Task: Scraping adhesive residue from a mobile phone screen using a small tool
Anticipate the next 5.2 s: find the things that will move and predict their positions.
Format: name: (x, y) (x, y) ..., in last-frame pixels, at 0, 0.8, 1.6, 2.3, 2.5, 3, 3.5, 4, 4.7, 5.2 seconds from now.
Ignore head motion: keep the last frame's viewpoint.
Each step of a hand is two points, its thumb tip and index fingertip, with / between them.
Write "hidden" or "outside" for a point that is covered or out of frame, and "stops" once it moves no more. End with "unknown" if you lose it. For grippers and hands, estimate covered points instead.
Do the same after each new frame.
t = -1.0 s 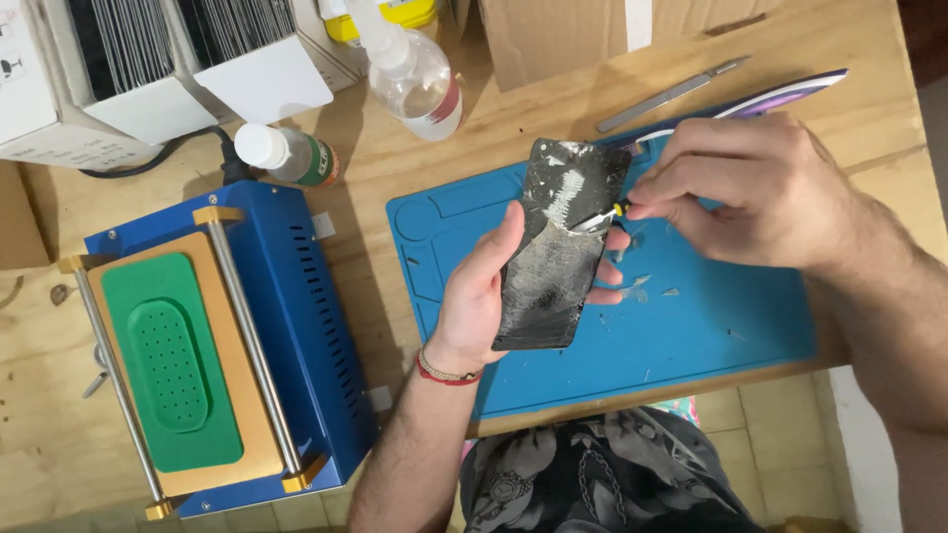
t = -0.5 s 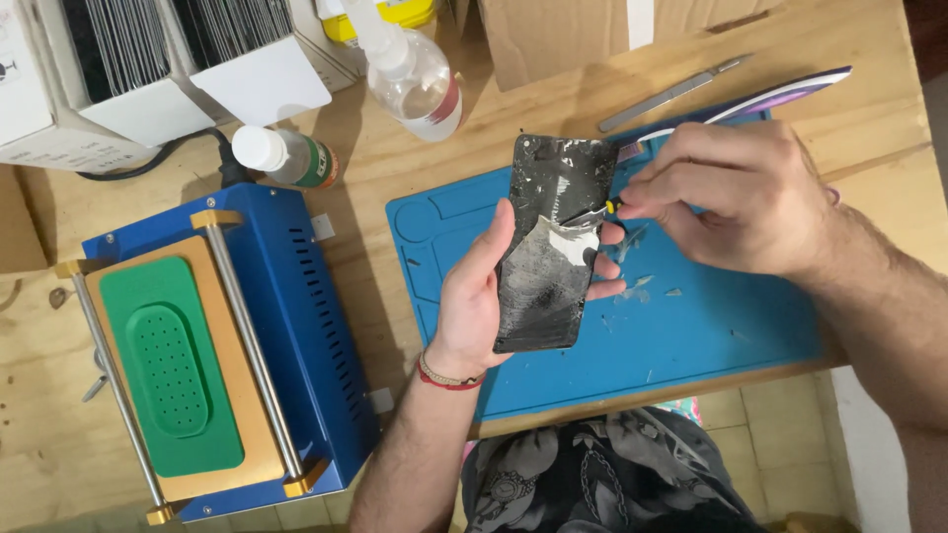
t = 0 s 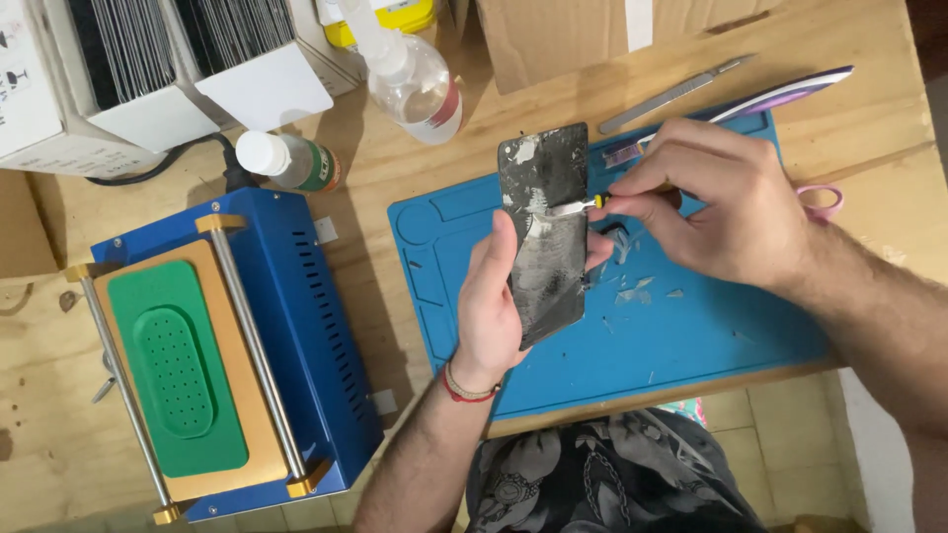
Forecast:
cracked black phone screen: (545, 232) (570, 262) (558, 254) (552, 248) (546, 243) (537, 238) (618, 271) (549, 235) (566, 234) (574, 234)
yellow and black pry tool: (601, 201) (643, 227) (621, 220) (611, 215) (605, 211) (596, 206) (658, 162) (629, 230) (618, 226) (608, 246)
left hand: (498, 218)/(588, 217) (536, 225)/(618, 236) (515, 210)/(603, 212) (508, 204)/(596, 214) (500, 204)/(588, 210) (487, 201)/(578, 202) (587, 229)/(658, 230) (505, 212)/(574, 197) (531, 218)/(538, 270) (547, 218)/(537, 269)
right hand: (611, 200)/(618, 196) (669, 202)/(665, 224) (650, 186)/(641, 211) (628, 189)/(628, 209) (618, 191)/(622, 207) (601, 196)/(609, 196) (661, 155)/(679, 154) (588, 221)/(588, 197) (578, 233)/(589, 208) (586, 233)/(595, 230)

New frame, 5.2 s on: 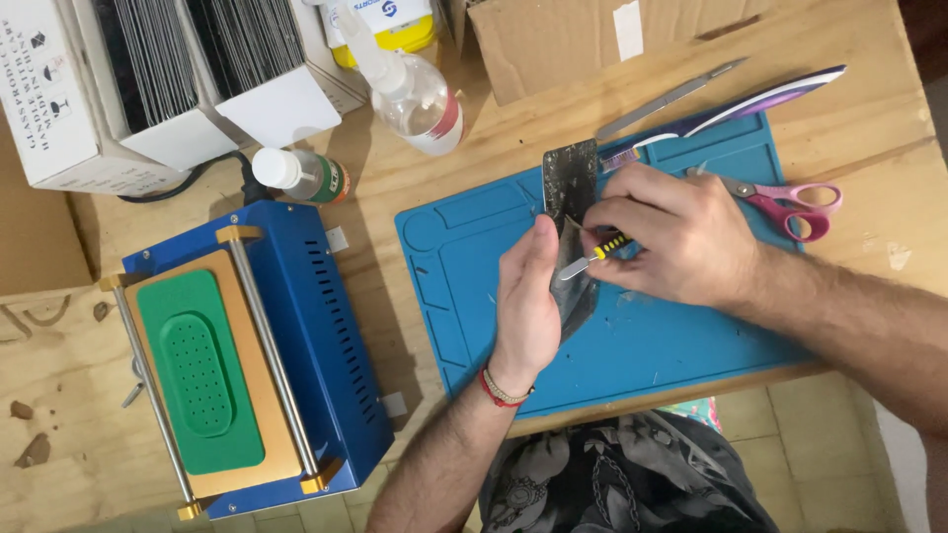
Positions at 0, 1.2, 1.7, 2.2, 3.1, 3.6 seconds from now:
cracked black phone screen: (572, 237) (486, 226) (560, 248) (558, 249) (545, 248) (545, 254)
yellow and black pry tool: (606, 249) (652, 200) (614, 216) (608, 221) (632, 203) (624, 221)
left hand: (544, 223)/(538, 272) (424, 228)/(521, 173) (510, 229)/(593, 224) (510, 220)/(595, 227) (494, 215)/(582, 213) (493, 215)/(580, 212)
right hand: (584, 236)/(593, 233) (682, 213)/(613, 165) (636, 203)/(624, 211) (634, 196)/(618, 214) (624, 216)/(642, 200) (619, 227)/(636, 212)

